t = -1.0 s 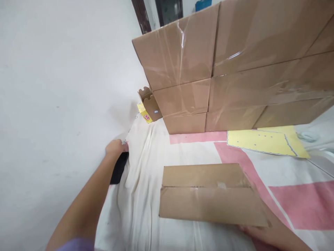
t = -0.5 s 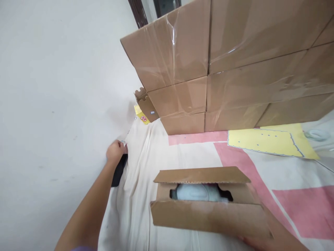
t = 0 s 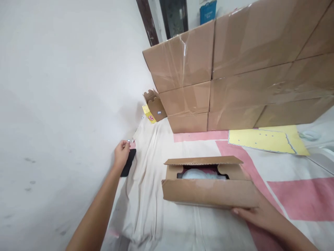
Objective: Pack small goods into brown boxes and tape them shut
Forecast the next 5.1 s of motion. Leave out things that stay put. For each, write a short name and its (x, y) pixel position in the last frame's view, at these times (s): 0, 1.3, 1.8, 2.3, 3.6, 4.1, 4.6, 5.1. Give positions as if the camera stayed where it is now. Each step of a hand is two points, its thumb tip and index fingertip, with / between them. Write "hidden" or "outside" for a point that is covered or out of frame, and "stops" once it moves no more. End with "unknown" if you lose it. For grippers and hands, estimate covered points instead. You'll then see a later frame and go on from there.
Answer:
small brown cardboard box: (208, 183) (216, 187) (217, 182) (217, 183) (206, 183) stops
small blue-edged white sticker: (129, 142) (272, 225) (274, 191) (265, 194) (268, 228) outside (194, 233) hidden
left hand: (132, 142)/(130, 144) (222, 205)/(234, 201) (222, 194)/(235, 170) (226, 196)/(232, 169) unknown
right hand: (229, 201)/(235, 164) (274, 213)/(286, 245) (275, 181)/(281, 203) (264, 187)/(282, 212) (267, 226)/(281, 241) (216, 250)/outside (195, 242)/(200, 247) (194, 227)/(199, 243)

